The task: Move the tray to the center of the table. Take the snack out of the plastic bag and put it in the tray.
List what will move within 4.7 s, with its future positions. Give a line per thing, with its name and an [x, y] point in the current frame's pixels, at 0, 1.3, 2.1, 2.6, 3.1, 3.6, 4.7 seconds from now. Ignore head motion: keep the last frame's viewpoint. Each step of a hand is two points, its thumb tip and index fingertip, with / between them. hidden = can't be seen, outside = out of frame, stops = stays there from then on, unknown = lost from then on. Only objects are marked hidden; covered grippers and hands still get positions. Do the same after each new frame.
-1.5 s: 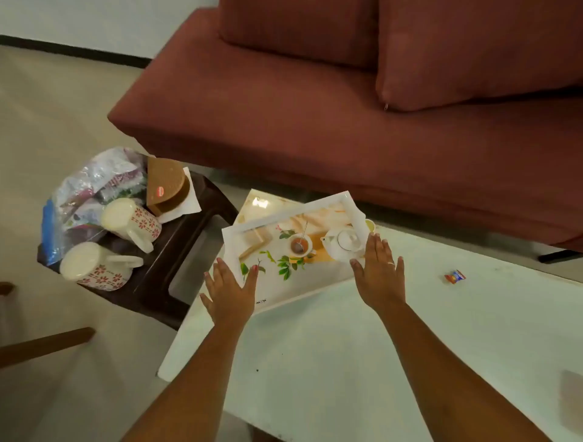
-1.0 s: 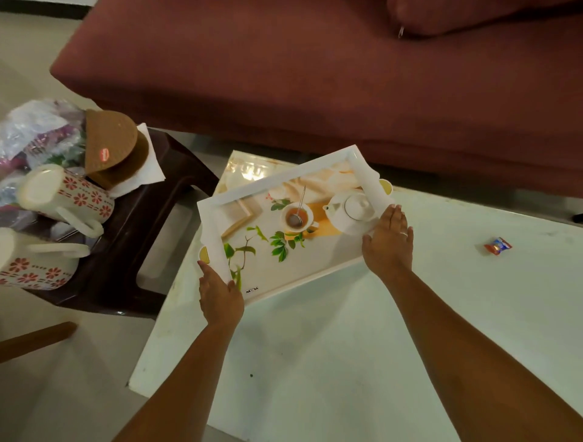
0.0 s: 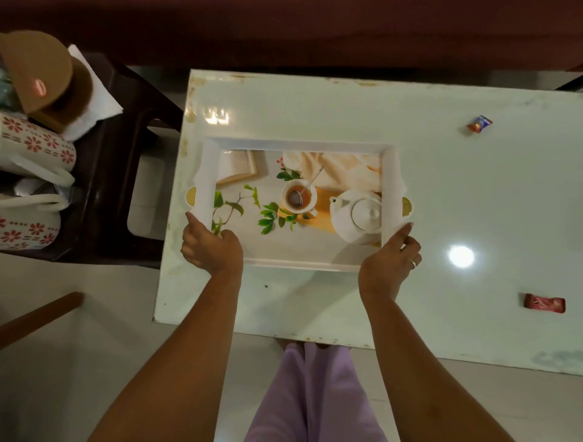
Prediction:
clear zip bag with blue seal: [6, 89] [6, 89] [29, 116] outside [213, 94] [241, 184] [250, 201]
left hand: [220, 234]/[186, 217] outside outside outside [14, 18]/outside [241, 186]/[216, 208] [208, 129]/[221, 148]
right hand: [388, 257]/[414, 228] outside outside outside [75, 60]/[121, 33] [257, 149]/[249, 141] [241, 184]/[237, 195]

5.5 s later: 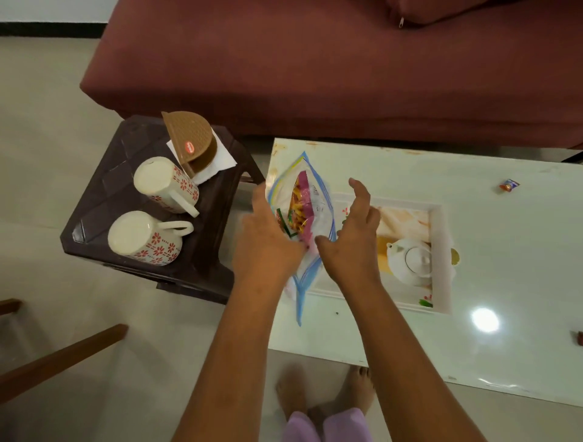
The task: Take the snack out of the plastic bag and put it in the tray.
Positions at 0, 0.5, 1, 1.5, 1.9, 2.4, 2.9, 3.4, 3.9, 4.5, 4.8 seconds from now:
clear zip bag with blue seal: [299, 232] [287, 215] [282, 241] [275, 240] [291, 238] [300, 238] [301, 239] [299, 237] [292, 235] [276, 245] [282, 242]
pink Tedhe Medhe snack packet: [301, 208] [307, 208] [279, 228] [303, 229] [443, 220] [433, 222] [415, 221] [418, 217] stops
pink Tedhe Medhe snack packet: hidden hidden hidden hidden [268, 249] [284, 250] [291, 250] [288, 238] [277, 240] [267, 234] [349, 231]
green Soya Sticks packet: [283, 221] [280, 217] [267, 227] [255, 234] [247, 240] [261, 233] [263, 236] [267, 235] [256, 240] [237, 244] [245, 244]
left hand: [308, 233]/[269, 184] [233, 197]/[235, 187] [248, 204]/[248, 193] [281, 220]/[276, 203] [323, 212]/[308, 190] [340, 213]/[324, 193] [346, 210]/[326, 193] [336, 208]/[318, 192] [321, 207]/[309, 199] [298, 220]/[299, 216] [303, 215]/[305, 234]
right hand: [315, 231]/[344, 181] [336, 210]/[340, 168] [261, 226]/[287, 206] [316, 227]/[325, 207] [441, 236]/[461, 250] [419, 234]/[443, 237] [413, 241]/[404, 216] [420, 238]/[407, 218] [364, 218]/[346, 208] [295, 233]/[301, 235] [373, 229]/[386, 233]

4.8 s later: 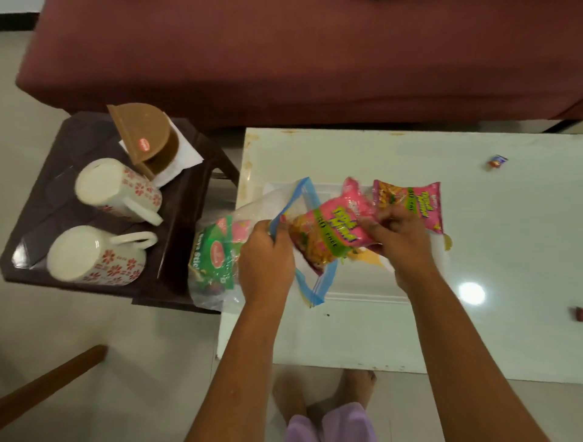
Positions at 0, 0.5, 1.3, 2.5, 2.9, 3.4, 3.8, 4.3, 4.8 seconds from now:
clear zip bag with blue seal: [258, 248] [278, 250] [283, 249] [283, 247] [278, 250] [264, 251] [251, 259] [254, 232] [270, 235]
pink Tedhe Medhe snack packet: [409, 205] [409, 205] [409, 205] [421, 226] [425, 217] stops
pink Tedhe Medhe snack packet: [332, 228] [432, 261] [430, 270] [427, 281] stops
green Soya Sticks packet: [214, 255] [241, 257] [251, 253] [247, 254] [236, 259] [214, 263] [201, 260] [321, 220] [392, 246]
pink Tedhe Medhe snack packet: [237, 239] [258, 244] [266, 238] [266, 244] [255, 248] [237, 248] [228, 244] [224, 230] [239, 236]
left hand: [279, 215]/[283, 236] [306, 221]/[309, 235] [319, 216]/[320, 228] [319, 218]/[323, 227] [309, 229]/[318, 234] [286, 248]/[282, 224] [269, 250]/[269, 223] [256, 225]/[246, 202] [282, 229]/[271, 207]
right hand: [359, 223]/[374, 226] [455, 269]/[468, 279] [467, 272]/[480, 278] [413, 243]/[401, 200] [402, 246]/[396, 199] [284, 262]/[286, 276] unknown

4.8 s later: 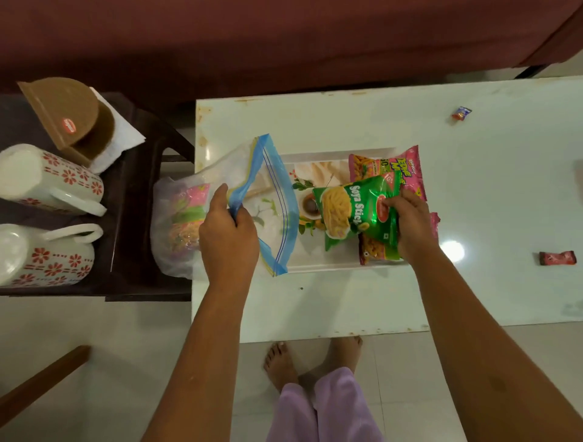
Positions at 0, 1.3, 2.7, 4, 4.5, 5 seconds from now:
clear zip bag with blue seal: [224, 211] [225, 215] [214, 244] [235, 229] [234, 231] [229, 230]
green Soya Sticks packet: [359, 211] [347, 197] [346, 193] [346, 193] [346, 193] [342, 178]
pink Tedhe Medhe snack packet: [189, 217] [187, 221] [201, 235] [359, 237] [365, 235] [370, 224]
left hand: [235, 203]/[222, 182] [238, 205]/[228, 181] [234, 233]/[216, 199] [273, 228]/[262, 194] [272, 229]/[261, 195] [260, 227]/[249, 195]
right hand: [380, 203]/[383, 204] [327, 227]/[317, 187] [247, 225]/[233, 228] [396, 241]/[385, 223] [335, 258]/[338, 225] [305, 214]/[308, 193]

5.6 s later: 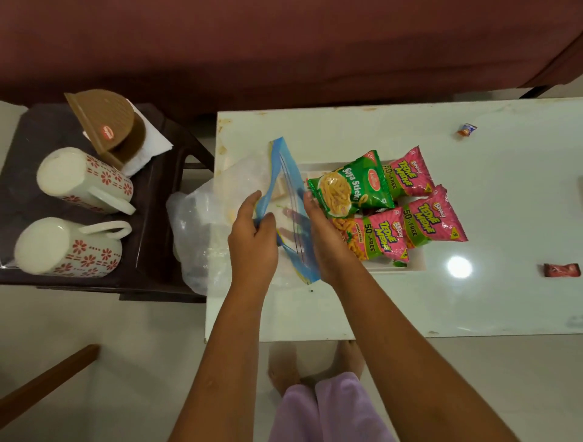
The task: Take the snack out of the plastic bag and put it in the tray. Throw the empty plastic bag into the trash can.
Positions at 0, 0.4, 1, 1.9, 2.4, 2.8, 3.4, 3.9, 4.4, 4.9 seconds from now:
clear zip bag with blue seal: [244, 219] [270, 220] hidden hidden hidden hidden hidden outside outside outside
left hand: [263, 217]/[260, 193] [278, 191]/[320, 193] unknown
right hand: [302, 194]/[293, 190] [279, 178]/[276, 147] unknown

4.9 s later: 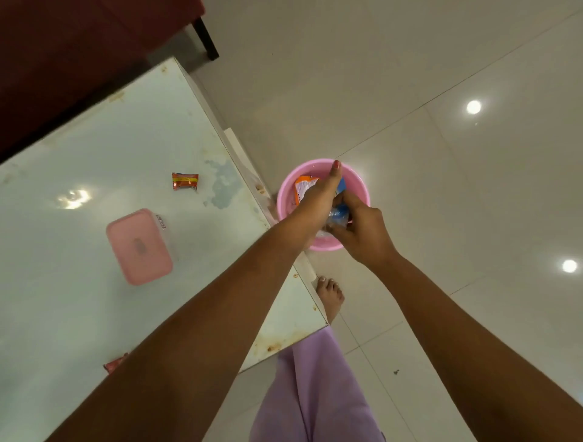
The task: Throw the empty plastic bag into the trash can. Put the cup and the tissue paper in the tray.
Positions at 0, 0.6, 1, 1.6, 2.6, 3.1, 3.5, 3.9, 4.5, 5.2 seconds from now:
clear zip bag with blue seal: [335, 208] [329, 208] [317, 220] [317, 220] hidden hidden hidden hidden hidden hidden
left hand: [339, 166]/[351, 187] [300, 208]/[296, 188] [298, 210]/[295, 188] [158, 270]/[123, 233] outside outside outside outside outside outside
right hand: [325, 226]/[329, 210] [333, 237]/[321, 217] [335, 215]/[314, 213] [198, 244]/[176, 233] outside outside outside outside outside outside

